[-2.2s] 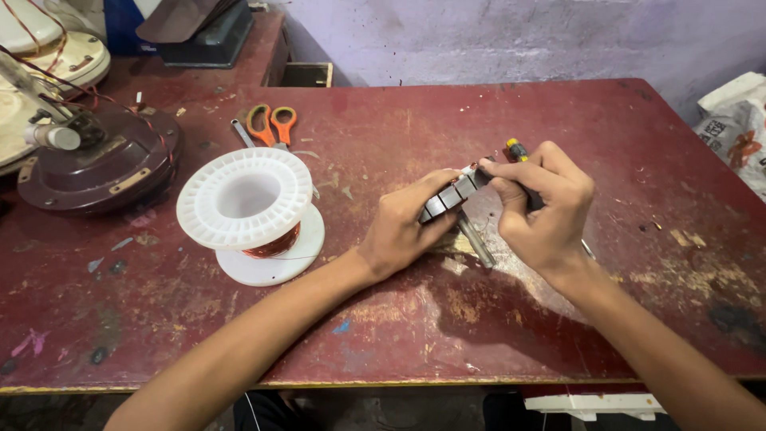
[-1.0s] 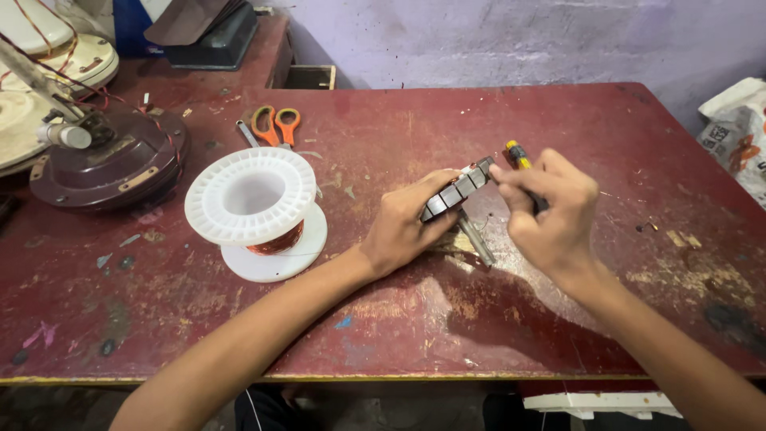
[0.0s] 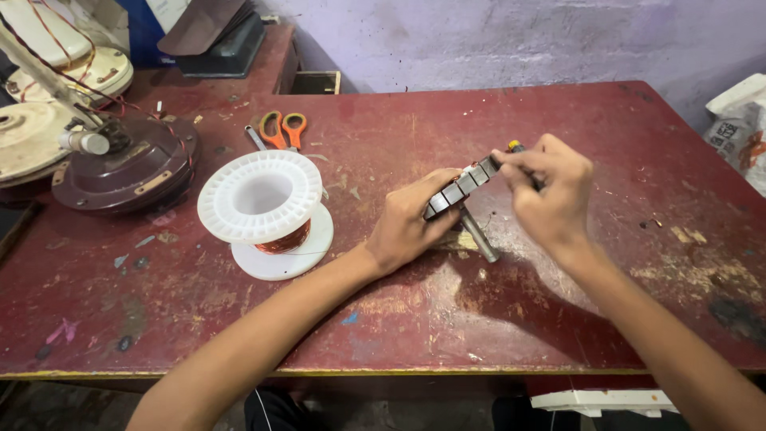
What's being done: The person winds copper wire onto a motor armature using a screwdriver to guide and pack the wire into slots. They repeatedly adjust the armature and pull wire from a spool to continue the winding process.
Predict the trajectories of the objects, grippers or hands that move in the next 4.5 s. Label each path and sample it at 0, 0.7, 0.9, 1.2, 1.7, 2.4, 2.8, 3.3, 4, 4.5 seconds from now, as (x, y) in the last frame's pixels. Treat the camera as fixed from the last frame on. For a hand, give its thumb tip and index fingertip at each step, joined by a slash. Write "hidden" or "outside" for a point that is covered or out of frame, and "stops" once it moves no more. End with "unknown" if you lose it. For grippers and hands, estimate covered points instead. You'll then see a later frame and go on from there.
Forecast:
flat black packing tool: (534, 181) (518, 210) (514, 217) (547, 186) (565, 184) (526, 202) (525, 206) (536, 195) (526, 205) (524, 200)
left hand: (456, 213)/(459, 172) (458, 211)/(462, 171) (460, 212)/(465, 166) (446, 219)/(441, 161) (441, 217)/(433, 203) (454, 206)/(444, 183) (449, 208)/(447, 182) (446, 214)/(439, 187) stops
right hand: (502, 161)/(493, 162) (495, 205)/(463, 189) (503, 188)/(482, 172) (532, 174)/(520, 157) (545, 158)/(543, 148) (507, 180)/(500, 162) (489, 187)/(488, 172) (505, 178)/(503, 169) (494, 184)/(493, 176) (497, 177)/(500, 169)

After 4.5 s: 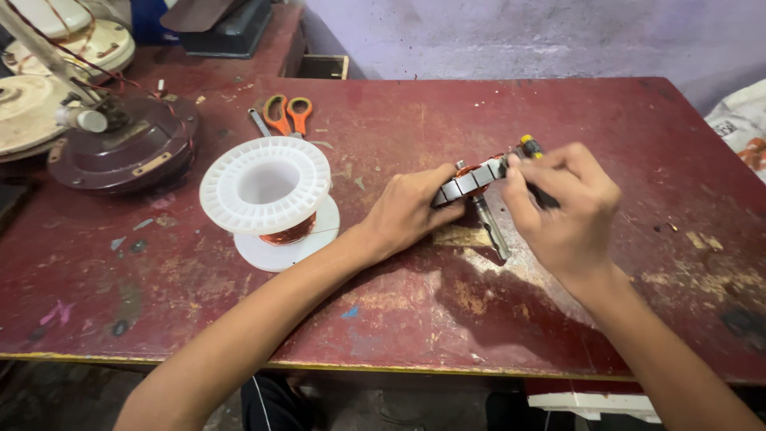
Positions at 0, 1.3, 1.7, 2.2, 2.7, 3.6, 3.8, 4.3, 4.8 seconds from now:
flat black packing tool: (541, 195) (545, 185) (544, 181) (546, 196) (556, 182) (562, 188) (553, 181) (565, 190) (560, 179)
right hand: (514, 170)/(517, 161) (517, 163)/(520, 157) (515, 164)/(516, 159) (519, 160)/(519, 152) (525, 160)/(525, 156) (525, 159)/(526, 156) (522, 161)/(523, 155) (532, 161)/(529, 155) (531, 162)/(527, 153)

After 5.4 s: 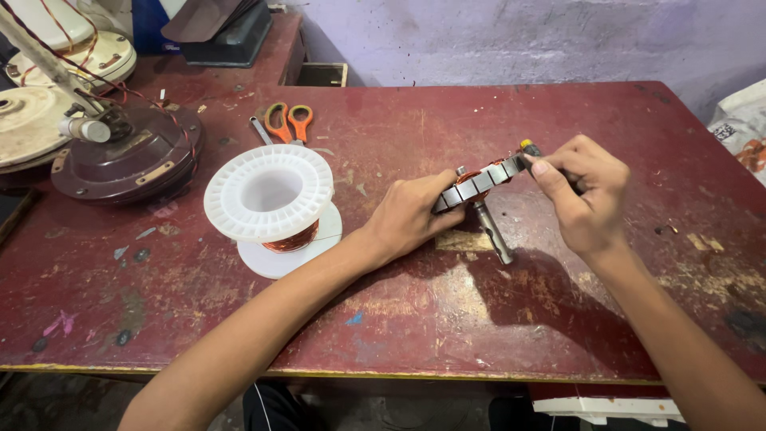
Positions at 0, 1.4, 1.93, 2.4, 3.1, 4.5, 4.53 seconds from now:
flat black packing tool: (570, 181) (550, 206) (544, 197) (548, 201) (550, 192) (553, 207) (555, 199)
right hand: (537, 164)/(532, 164) (521, 173)/(515, 164) (516, 175)/(508, 164) (518, 176)/(509, 164) (518, 173)/(512, 164) (521, 176)/(518, 171) (522, 175)/(518, 170)

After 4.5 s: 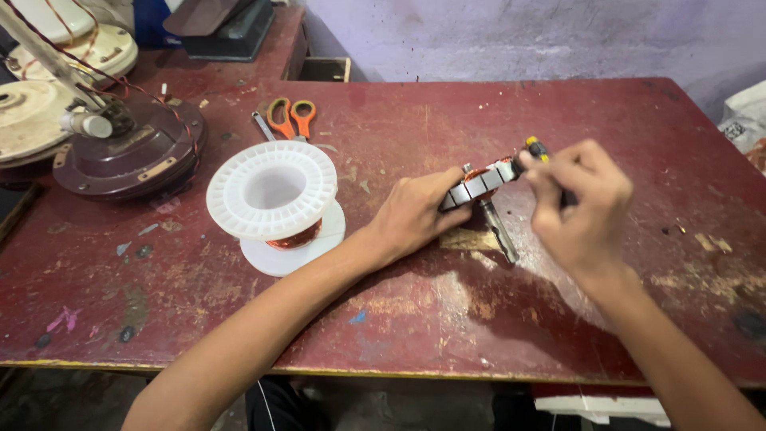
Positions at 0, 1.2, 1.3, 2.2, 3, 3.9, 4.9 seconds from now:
flat black packing tool: (565, 196) (562, 204) (566, 207) (563, 194) (573, 209) (559, 217) (531, 214)
right hand: (531, 172)/(527, 166) (528, 168)/(530, 167) (530, 166)/(529, 163) (533, 173)/(527, 157) (535, 177)/(528, 162) (522, 193)/(517, 180) (513, 205)/(495, 184)

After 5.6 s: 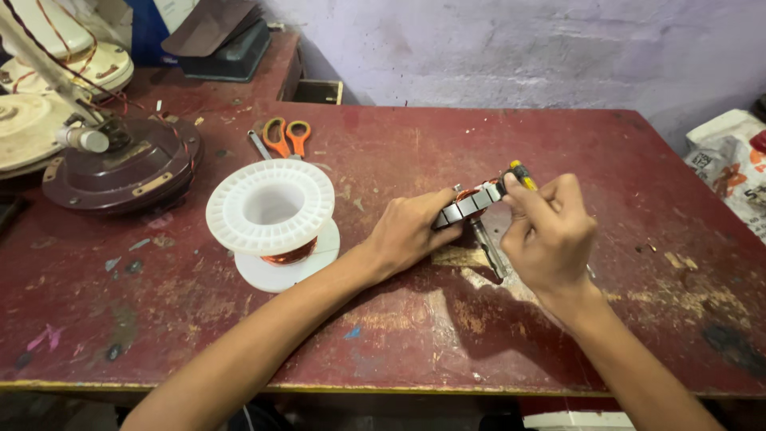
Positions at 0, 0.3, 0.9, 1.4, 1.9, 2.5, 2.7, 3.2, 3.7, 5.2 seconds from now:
flat black packing tool: (530, 230) (532, 230) (537, 230) (547, 212) (507, 171) (519, 155) (543, 161) (545, 167) (539, 166) (535, 161)
right hand: (515, 191)/(502, 178) (502, 207)/(485, 193) (519, 195)/(511, 186) (523, 183)/(523, 177) (497, 166)/(496, 174) (516, 148)/(503, 156) (530, 182)/(512, 170) (525, 196)/(514, 177) (517, 190)/(520, 172) (521, 186)/(514, 179)

